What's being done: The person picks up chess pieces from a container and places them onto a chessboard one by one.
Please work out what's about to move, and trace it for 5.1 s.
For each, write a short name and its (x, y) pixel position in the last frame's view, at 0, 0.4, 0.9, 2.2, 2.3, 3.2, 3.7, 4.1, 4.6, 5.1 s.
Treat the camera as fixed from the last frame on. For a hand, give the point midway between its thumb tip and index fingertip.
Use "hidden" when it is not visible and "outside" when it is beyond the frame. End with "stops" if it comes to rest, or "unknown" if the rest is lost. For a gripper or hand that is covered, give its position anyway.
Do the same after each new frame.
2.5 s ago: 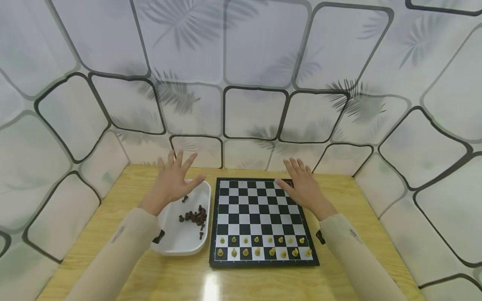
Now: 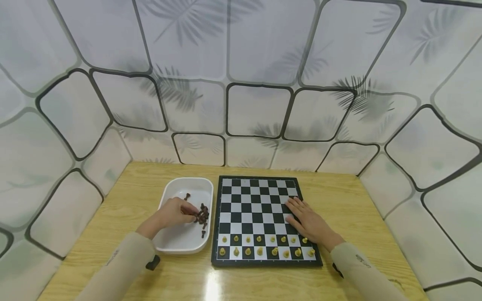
tall dark brown chess piece: hidden (196, 215) (193, 208) (221, 178) (223, 178) (250, 178) (257, 177) (263, 179) stops
left hand: (197, 216) (197, 216) (198, 208) (224, 181) (226, 180) (253, 180) (260, 179) (267, 181) stops

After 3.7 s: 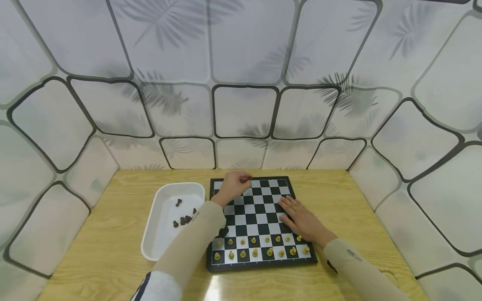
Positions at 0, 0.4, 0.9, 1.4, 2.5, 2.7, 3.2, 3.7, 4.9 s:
left hand: (251, 179) (258, 181) (258, 180) (259, 178) (258, 179) (258, 178) (258, 179) (258, 178) (236, 169)

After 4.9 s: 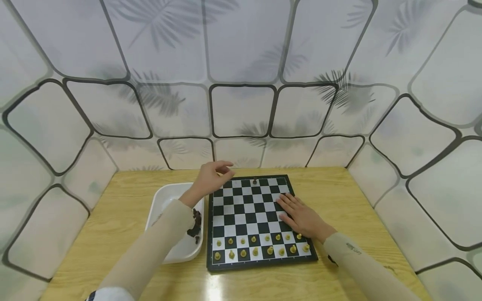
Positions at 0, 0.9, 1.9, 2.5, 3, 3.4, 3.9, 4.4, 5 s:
slim dark brown chess piece: hidden hidden hidden hidden hidden (195, 210) (194, 204) (195, 192) (205, 183)
left hand: (234, 169) (194, 186) (195, 204) (196, 208) (197, 210) (196, 211) (197, 205) (197, 191) (207, 183)

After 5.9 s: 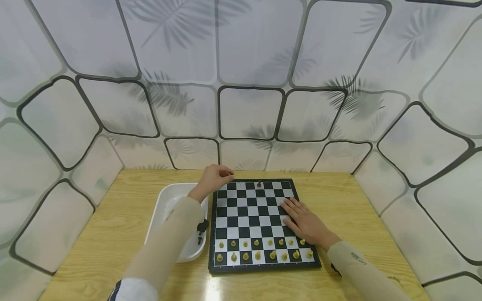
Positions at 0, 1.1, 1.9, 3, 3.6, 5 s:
slim dark brown chess piece: (230, 175) (238, 179) (241, 182) stops
left hand: (234, 176) (240, 179) (243, 183) (244, 184) (243, 184) (211, 180)

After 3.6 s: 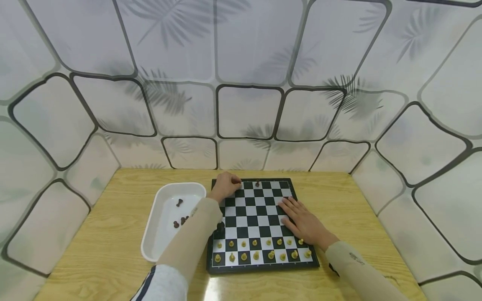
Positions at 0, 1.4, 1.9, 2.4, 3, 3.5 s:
left hand: (241, 184) (209, 179) (201, 192) (200, 205) (199, 215) (200, 217)

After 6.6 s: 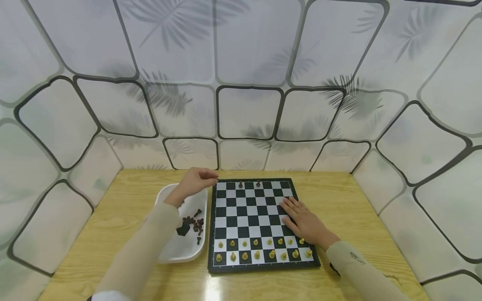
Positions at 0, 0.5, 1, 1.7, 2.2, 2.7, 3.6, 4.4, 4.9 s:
short dark brown chess piece: (217, 179) (226, 178) (230, 179) (232, 182) stops
left hand: (217, 179) (227, 177) (231, 179) (233, 182) (233, 183) (233, 184) (233, 183) (229, 172) (218, 172)

